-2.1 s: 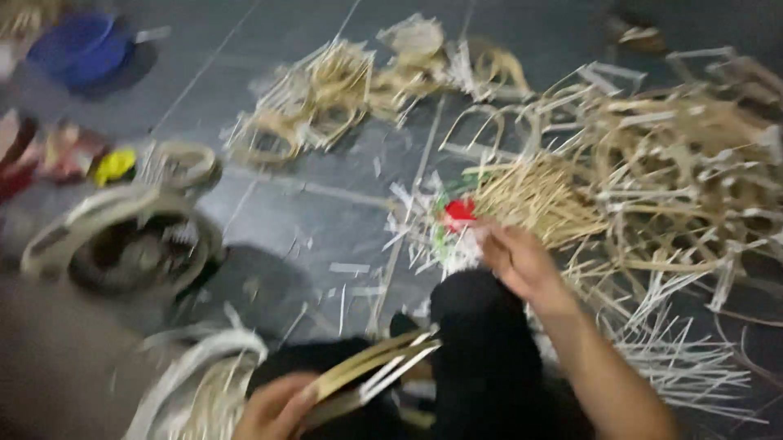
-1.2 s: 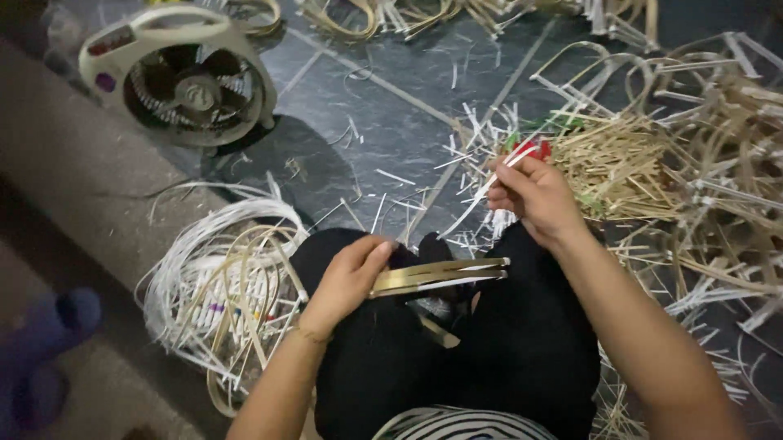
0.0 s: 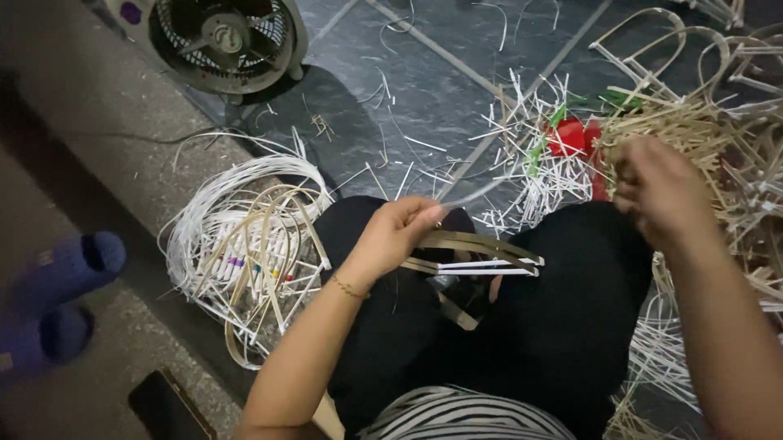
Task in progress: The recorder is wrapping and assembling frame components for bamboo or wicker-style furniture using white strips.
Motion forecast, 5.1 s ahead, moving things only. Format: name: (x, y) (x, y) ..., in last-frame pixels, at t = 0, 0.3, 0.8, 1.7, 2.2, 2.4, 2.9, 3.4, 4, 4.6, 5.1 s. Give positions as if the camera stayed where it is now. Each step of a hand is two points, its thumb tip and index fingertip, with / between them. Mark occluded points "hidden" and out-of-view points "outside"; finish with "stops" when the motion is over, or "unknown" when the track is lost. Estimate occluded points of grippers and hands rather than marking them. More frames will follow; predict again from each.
bent bamboo frame with white crossbars: (471, 254) (457, 243) (458, 248) (452, 266) (482, 262) (473, 262) (477, 260) (469, 270) (472, 259) (464, 265) (471, 262)
white wrapping strip: (487, 189) (568, 226) (463, 310) (434, 167) (422, 214) (468, 203) (487, 331) (433, 190) (450, 297) (427, 224) (449, 305)
left hand: (437, 213)/(440, 214) (439, 248)/(442, 217) (441, 258)/(447, 236) (438, 265)/(441, 246) (436, 277)/(442, 249) (439, 267)/(448, 244) (440, 269)/(443, 249) (435, 288)/(436, 253) (434, 265)/(438, 254) (435, 283)/(440, 257) (433, 273)/(435, 260)
right hand: (614, 153)/(603, 163) (521, 252)/(524, 238) (462, 272)/(454, 267) (441, 241)/(453, 241) (443, 246)/(446, 253) (459, 238)/(463, 246) (449, 319)/(454, 304) (430, 226)/(440, 242) (443, 296)/(443, 289) (429, 239)/(445, 255) (448, 304)/(439, 297)

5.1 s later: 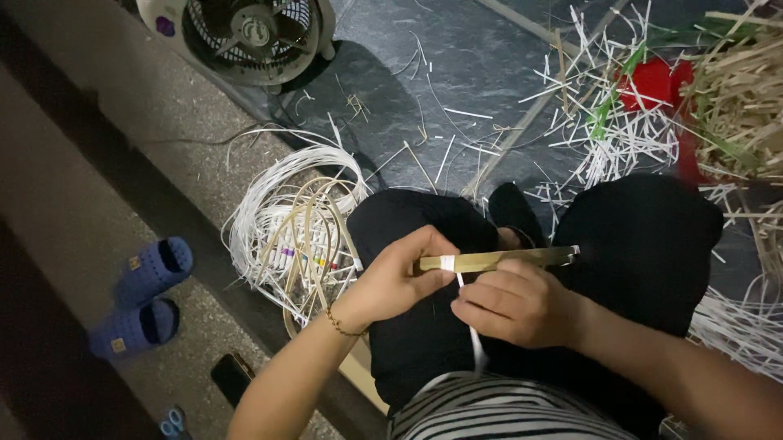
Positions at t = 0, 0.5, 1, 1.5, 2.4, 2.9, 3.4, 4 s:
bent bamboo frame with white crossbars: (493, 260) (479, 270) (473, 238) (490, 192) (493, 187) (486, 188) stops
white wrapping strip: (469, 312) (458, 234) (425, 187) (465, 239) (460, 235) (454, 238) (458, 236) (463, 233)
left hand: (452, 276)/(453, 261) (453, 290)/(455, 264) (420, 247)/(430, 234) (427, 231)/(446, 237) (446, 234)/(464, 238) stops
right hand: (467, 311)/(457, 304) (452, 225)/(465, 242) (511, 177)/(501, 176) (496, 260)/(484, 253) (461, 234)/(467, 242) (474, 244)/(475, 229) (475, 234)/(483, 220) (468, 245)/(472, 242)

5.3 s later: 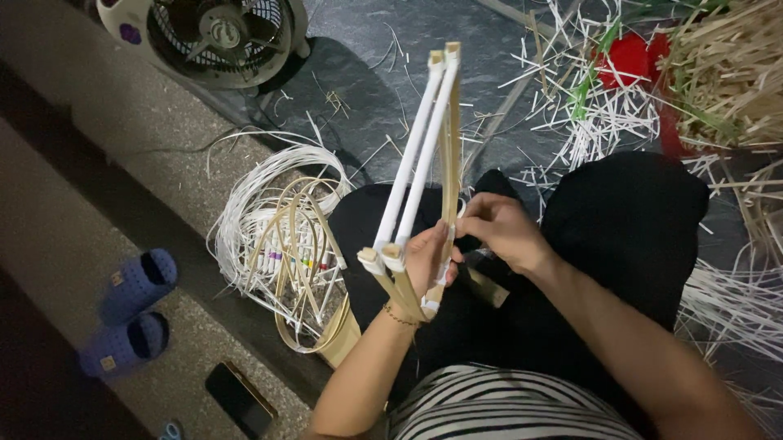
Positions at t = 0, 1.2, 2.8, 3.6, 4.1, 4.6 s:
bent bamboo frame with white crossbars: (426, 189) (418, 197) (338, 192) (428, 118) (418, 113) (398, 163)
white wrapping strip: (458, 216) (458, 231) (456, 249) (459, 226) (492, 226) (551, 227)
left hand: (439, 224)/(459, 237) (437, 228)/(451, 233) (426, 215)/(451, 220) (458, 168)/(468, 177) (485, 184)/(491, 171) (519, 194)/(522, 198)
right hand: (457, 224)/(464, 223) (467, 237)/(467, 228) (459, 273)/(474, 266) (605, 319)/(603, 311) (597, 332)/(602, 321) (600, 317)/(633, 276)

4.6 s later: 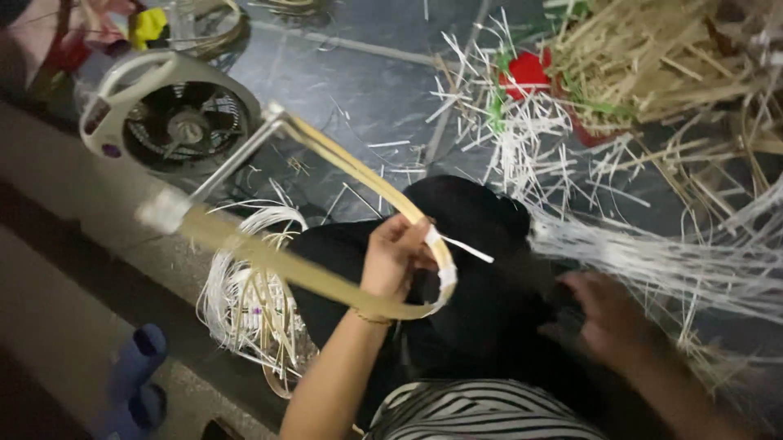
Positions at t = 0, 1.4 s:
dark scissors: (551, 291) (605, 277)
left hand: (424, 223)/(430, 226) (377, 254)/(364, 228)
right hand: (547, 320)/(567, 275) outside

